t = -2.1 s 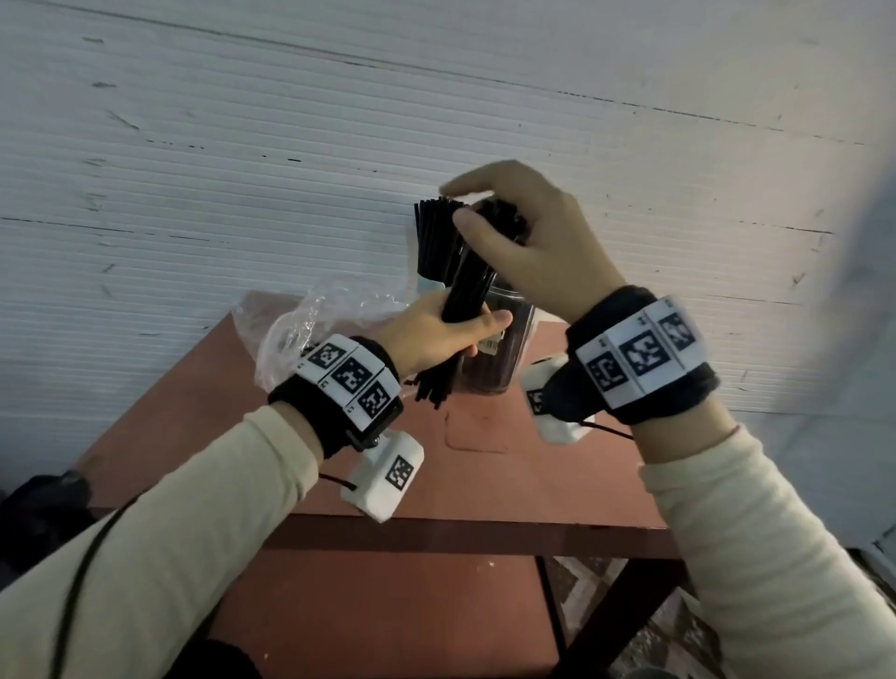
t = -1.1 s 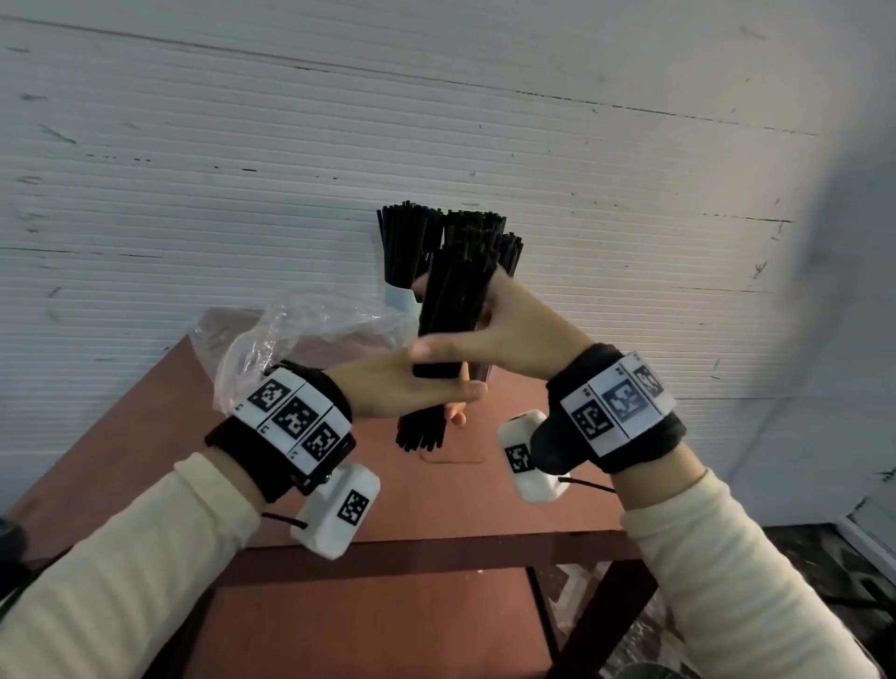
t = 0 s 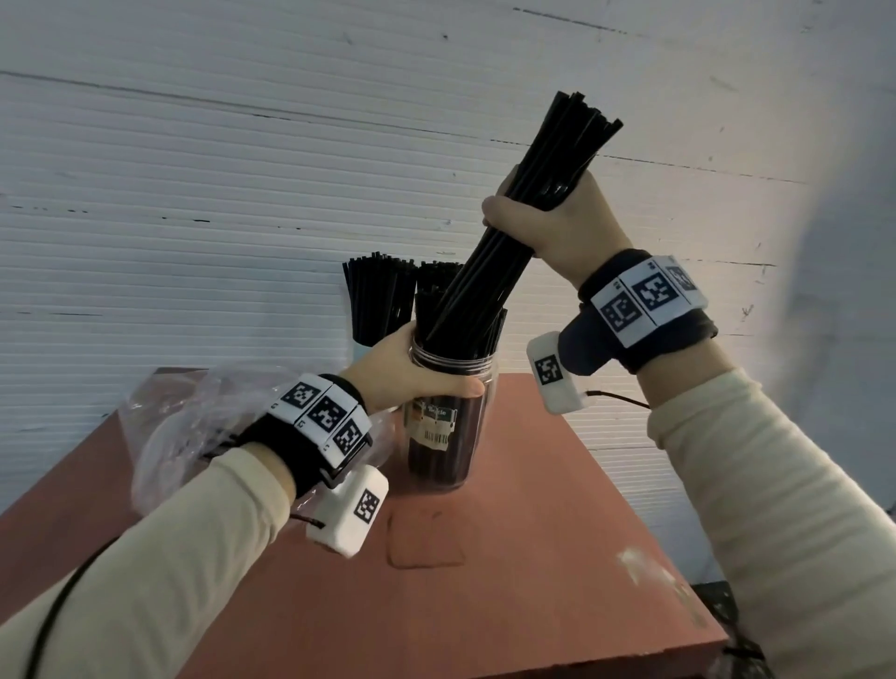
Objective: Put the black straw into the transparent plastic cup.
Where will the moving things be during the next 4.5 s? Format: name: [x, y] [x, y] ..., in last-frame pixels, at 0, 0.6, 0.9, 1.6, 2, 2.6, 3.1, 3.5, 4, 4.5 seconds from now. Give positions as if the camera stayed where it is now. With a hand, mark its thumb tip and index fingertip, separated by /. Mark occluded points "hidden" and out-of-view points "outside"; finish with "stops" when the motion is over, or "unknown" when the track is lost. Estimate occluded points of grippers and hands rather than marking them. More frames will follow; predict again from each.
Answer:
thick bundle of black straws: [515, 231] [524, 248] [522, 252] [485, 298] [483, 310] [461, 349] hidden hidden hidden hidden
few loose black straws: [207, 480] [207, 480] [207, 480] [207, 480] [207, 480] [207, 480] [207, 480] [218, 480] [231, 481] [238, 471]
transparent labeled plastic cup: [447, 420] [454, 457] [455, 457] [449, 462] [449, 465] [449, 468] [445, 471] [439, 469] [443, 453] [443, 453]
clear plastic bag: [210, 427] [210, 427] [210, 427] [210, 427] [210, 427] [210, 427] [210, 427] [210, 427] [261, 457] [241, 464]
left hand: [477, 388]/[465, 339] [485, 402]/[480, 353] [482, 368]/[481, 351] [478, 412]/[450, 334] [479, 410]/[426, 336] [464, 415]/[417, 347] [461, 410]/[422, 347] [461, 409]/[412, 333] [226, 421]/[249, 385] [199, 441]/[227, 394]
right hand: [487, 206]/[496, 216] [491, 227]/[501, 243] [491, 225]/[495, 249] [443, 293]/[461, 313] [468, 238]/[519, 144] [464, 302]/[456, 258] [458, 342]/[450, 308] [443, 317]/[446, 268] [273, 479]/[275, 460] [290, 502]/[263, 484]

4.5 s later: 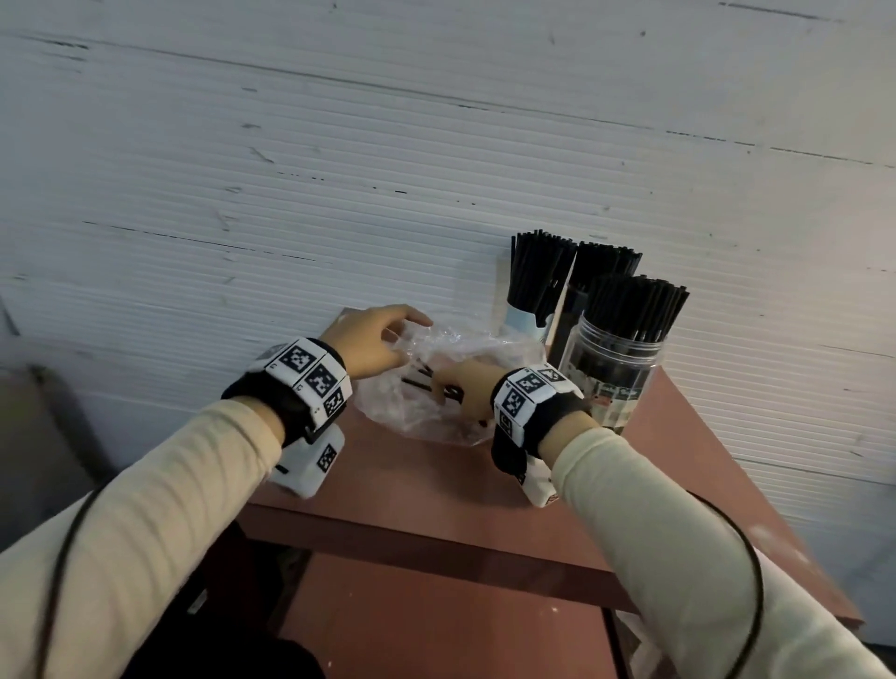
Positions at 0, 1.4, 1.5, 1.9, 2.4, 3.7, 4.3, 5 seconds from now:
few loose black straws: [437, 384] [522, 399] [521, 388] [586, 353] [765, 208] [663, 275] hidden hidden
transparent labeled plastic cup: [608, 377] [608, 377] [608, 377] [608, 377] [611, 397] [614, 396] [613, 396] [670, 379]
clear plastic bag: [434, 381] [414, 361] stops
left hand: [408, 357]/[430, 326] [563, 406]/[532, 448] [557, 396]/[531, 432] [621, 406]/[621, 408] [663, 335]/[614, 267] [649, 358]/[603, 306] [635, 374]/[597, 320] [590, 304]/[559, 263]
right hand: [459, 420]/[439, 403] [525, 333]/[504, 309] [517, 340]/[514, 285] [574, 349]/[570, 353] [753, 187]/[745, 207] [669, 243]/[656, 220] [637, 309]/[642, 273] [670, 327]/[693, 298]

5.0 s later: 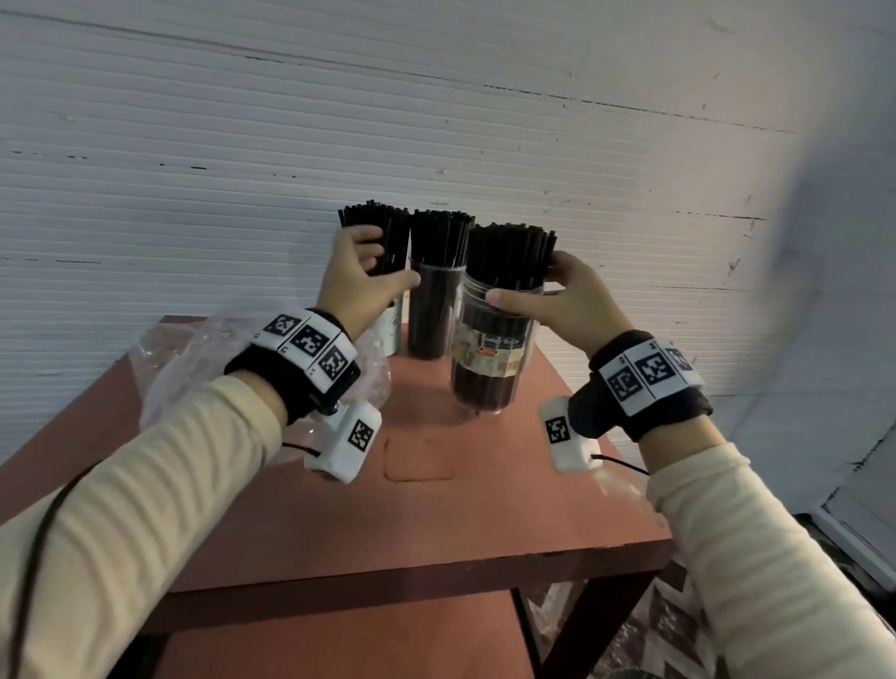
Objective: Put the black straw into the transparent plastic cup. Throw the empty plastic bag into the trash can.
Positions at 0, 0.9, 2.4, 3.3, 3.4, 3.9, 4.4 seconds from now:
transparent labeled plastic cup: [493, 346] [488, 296] [452, 297] stops
clear plastic bag: [224, 368] [224, 368] [294, 313] [334, 309] [335, 312] [313, 259] [334, 322]
light blue cup of black straws: [378, 280] [376, 280] hidden [348, 283] [348, 283] hidden hidden
left hand: [416, 276]/[380, 235] [398, 306]/[380, 292] [248, 262]/[249, 242] [242, 338]/[233, 280] [262, 329]/[229, 256] [351, 344]/[347, 252] [349, 360]/[331, 222]
right hand: [488, 291]/[517, 258] [481, 256]/[520, 247] [316, 281]/[317, 222] [411, 324]/[392, 272] [431, 324]/[399, 276] [325, 296]/[332, 230] [343, 329]/[378, 189]

